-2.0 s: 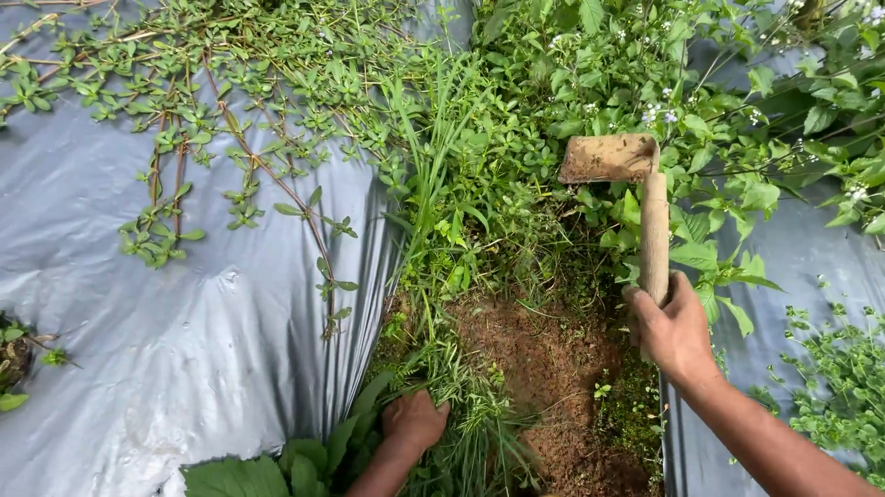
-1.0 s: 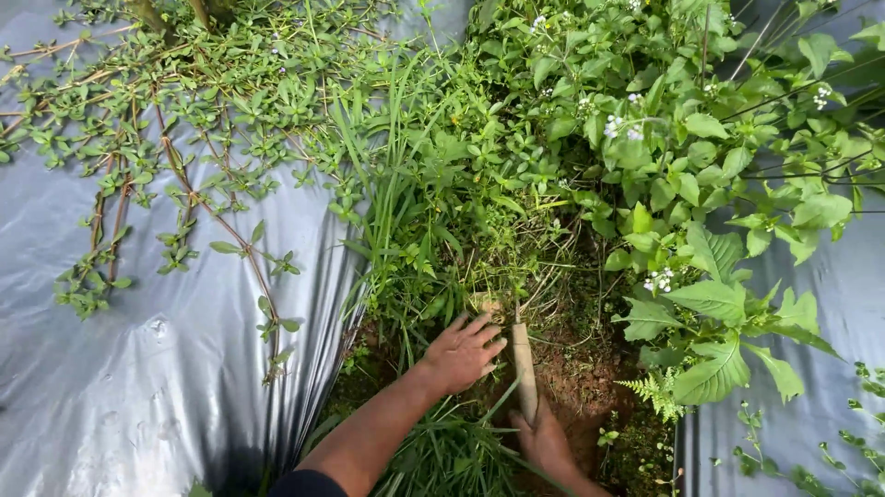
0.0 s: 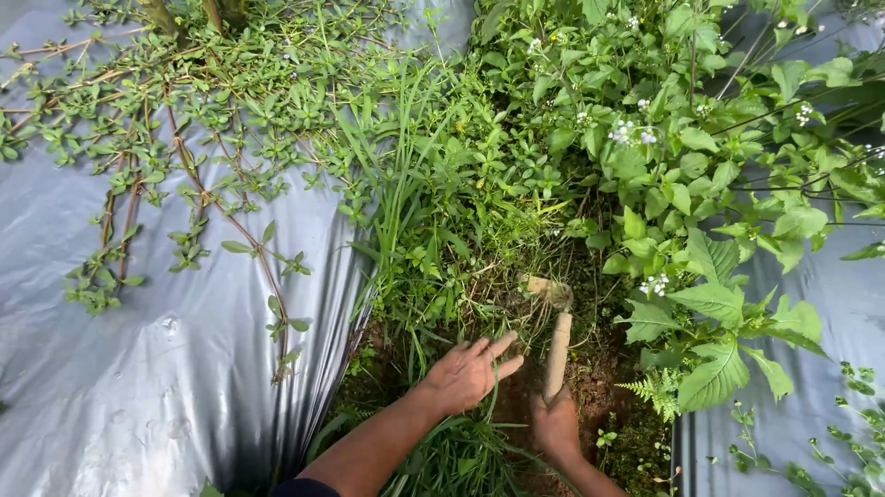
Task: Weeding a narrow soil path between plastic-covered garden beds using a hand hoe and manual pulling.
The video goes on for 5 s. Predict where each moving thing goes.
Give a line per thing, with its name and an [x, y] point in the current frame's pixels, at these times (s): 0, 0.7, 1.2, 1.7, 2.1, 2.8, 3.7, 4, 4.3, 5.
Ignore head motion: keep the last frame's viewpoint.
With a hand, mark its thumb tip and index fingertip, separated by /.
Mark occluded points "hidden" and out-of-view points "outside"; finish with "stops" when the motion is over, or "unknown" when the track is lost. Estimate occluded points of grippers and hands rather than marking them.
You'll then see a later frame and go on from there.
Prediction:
hand hoe with wooden handle: [561, 331] [595, 304] [570, 349] [546, 369] [546, 312] [539, 305] [591, 226] [507, 304] [549, 243] [569, 203]
left hand: [466, 368]/[521, 354] [447, 402]/[476, 394] [461, 385]/[481, 375] [460, 395]/[486, 366] [456, 390]/[454, 362] [416, 391]/[456, 357] [431, 344]/[430, 328] [424, 364]/[430, 338] [423, 376]/[431, 348] [413, 406]/[416, 396]
right hand: [537, 400]/[544, 399] [557, 365]/[567, 364] [541, 410]/[552, 408] [529, 443]/[555, 428] [518, 388]/[531, 379] [519, 365]/[524, 358] [537, 309]/[557, 291] [509, 370]/[523, 342] [516, 312]/[525, 303] [507, 276]/[517, 272]

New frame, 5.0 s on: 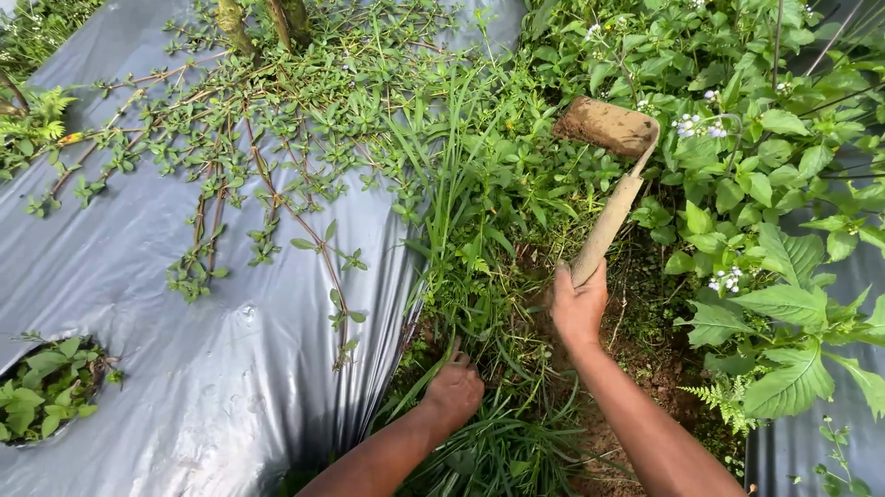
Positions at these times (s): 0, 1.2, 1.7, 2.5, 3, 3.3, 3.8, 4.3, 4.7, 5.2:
hand hoe with wooden handle: [622, 197] [535, 286] [546, 373] [548, 326] [534, 371] [545, 432] [613, 336] [553, 383] [514, 379] [509, 392]
bunch of pulled grass and weeds: [495, 445] [496, 445] [491, 441] [506, 442] [498, 458] [505, 473] [517, 461] [494, 463] [482, 474] [477, 469]
left hand: [460, 399]/[463, 390] [474, 390]/[482, 385] [510, 371]/[541, 328] [491, 390]/[479, 383] [490, 402]/[481, 403] [500, 450]/[490, 417] [503, 430]/[489, 398] [476, 421]/[468, 391] [479, 444]/[467, 410] [473, 442]/[453, 426]
right hand: [556, 272]/[566, 269] [539, 353]/[542, 332] [557, 464]/[573, 424] [561, 398]/[572, 371] [548, 446]/[549, 417] outside/[587, 475] [591, 419]/[609, 398] [559, 467]/[572, 443] [524, 456]/[532, 434] [516, 470]/[521, 437]

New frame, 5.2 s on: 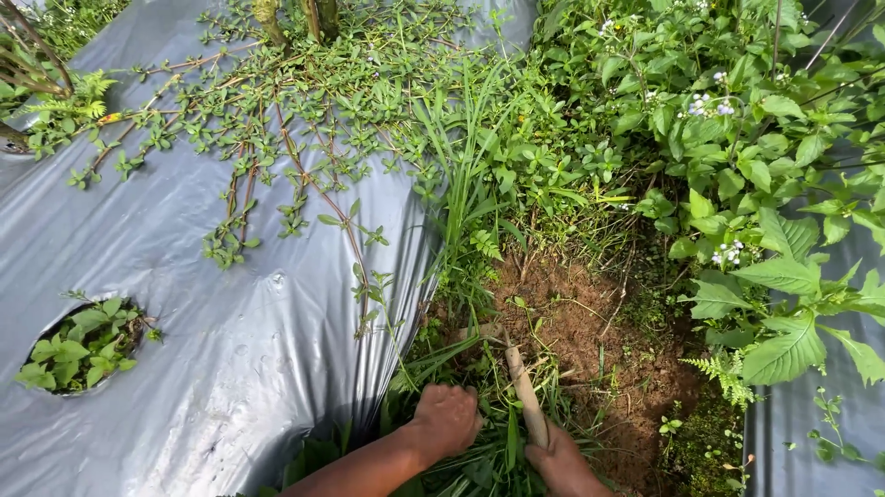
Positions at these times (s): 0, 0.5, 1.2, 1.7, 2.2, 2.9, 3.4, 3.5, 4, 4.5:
hand hoe with wooden handle: [519, 370] [525, 309] [539, 291] [548, 294] [511, 318] [506, 322] [503, 339] [504, 341] [520, 351] [563, 299]
bunch of pulled grass and weeds: [487, 442] [475, 422] [476, 432] [478, 433] [470, 435] [472, 434] [465, 430] [467, 432] [469, 418] [476, 404]
left hand: [483, 416]/[464, 402] [467, 370]/[461, 337] [463, 374]/[463, 348] [462, 379]/[463, 351] [460, 376]/[460, 354] [459, 377]/[469, 349] [452, 368]/[511, 352] [460, 371]/[509, 353] [463, 370]/[483, 344] [452, 354]/[452, 321]
right hand: [525, 443]/[529, 414] [513, 366]/[517, 362] [513, 340]/[514, 337] [512, 336]/[515, 333] [499, 375]/[499, 373] [500, 388]/[504, 386] [488, 401]/[495, 395] [493, 401]/[498, 396] [510, 422]/[521, 412] [534, 352]/[539, 351]

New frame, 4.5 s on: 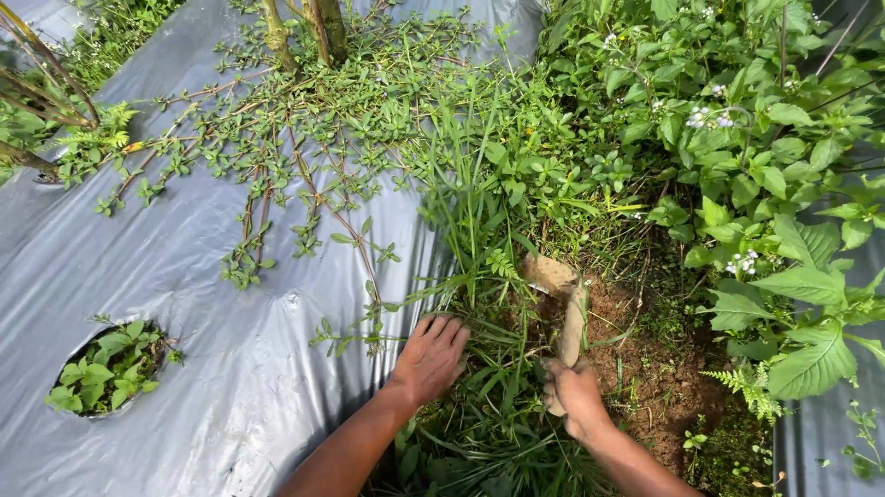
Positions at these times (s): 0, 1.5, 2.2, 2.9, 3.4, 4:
hand hoe with wooden handle: [575, 306] [543, 290] [526, 317] [569, 326] [570, 328] [557, 282]
bunch of pulled grass and weeds: [491, 414] [486, 415] [480, 404] [509, 380] [509, 380] [519, 386]
left hand: [465, 364]/[464, 331] [461, 359]/[460, 337] [474, 336]/[458, 301] [488, 257]/[492, 248] [503, 276]/[501, 274] [507, 319]/[512, 299]
right hand: [547, 361]/[553, 359] [518, 338]/[514, 337] [519, 383]/[525, 379] [558, 392]/[561, 388] [568, 395]/[589, 381] [569, 350]/[588, 322]

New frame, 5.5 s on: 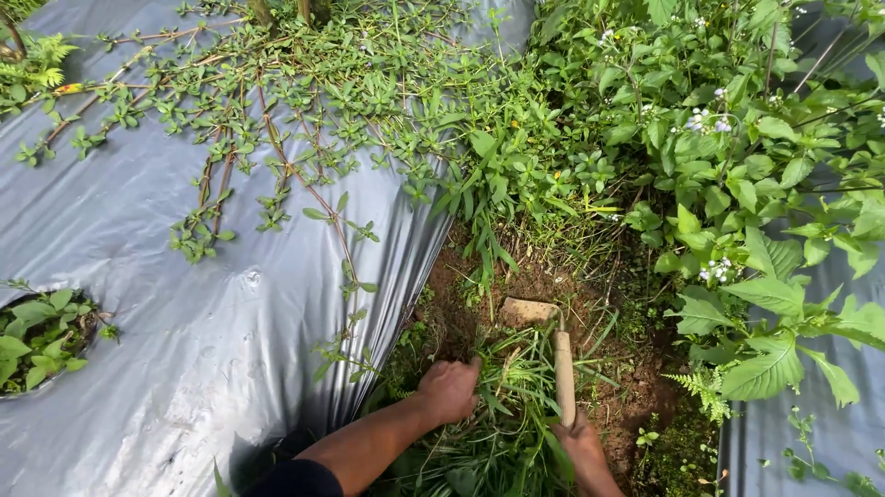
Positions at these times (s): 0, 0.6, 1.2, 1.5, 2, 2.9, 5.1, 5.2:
hand hoe with wooden handle: [563, 351] [559, 352] [558, 267] [532, 295] [543, 289] [536, 328] [571, 435] [518, 432]
bunch of pulled grass and weeds: [498, 411] [493, 410] [492, 406] [488, 408] [486, 412] [487, 417] [478, 408] [460, 401]
left hand: [473, 398]/[475, 367] [461, 367]/[464, 354] [460, 401]/[450, 403] [463, 403]/[447, 402] [456, 399]/[447, 404] [461, 404]/[471, 374] [500, 396]/[520, 388] [491, 418]/[519, 371]
right hand: [551, 420]/[562, 411] [562, 431]/[563, 415] [527, 341]/[539, 323] [520, 359]/[536, 339] [520, 351]/[528, 342] [525, 398]/[540, 381] [525, 491]/[544, 490] outside/[520, 489]

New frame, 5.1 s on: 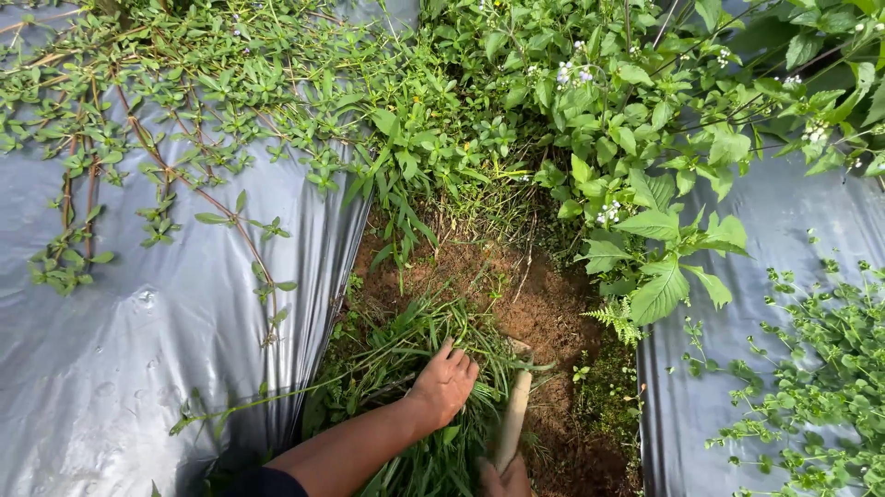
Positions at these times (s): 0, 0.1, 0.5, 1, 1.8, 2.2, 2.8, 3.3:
hand hoe with wooden handle: [520, 392] [472, 400] [479, 340] [503, 344] [536, 307] [502, 351] [576, 333] [567, 335]
bunch of pulled grass and weeds: [429, 387] [411, 384] [400, 388] [407, 387] [413, 388] [414, 386] [425, 384] [438, 379]
left hand: [448, 370]/[467, 359] [443, 393]/[463, 343] [413, 349]/[423, 302] [413, 351]/[430, 321] [420, 344]/[433, 311] [424, 346]/[433, 310] [449, 357]/[442, 310] [449, 292]/[449, 271]
right hand: [485, 453]/[503, 448] [462, 473]/[481, 453] [475, 425]/[493, 403] [497, 410]/[506, 396] [514, 386]/[529, 368] [495, 429]/[510, 414] [549, 385]/[556, 383] [538, 384]/[544, 388]

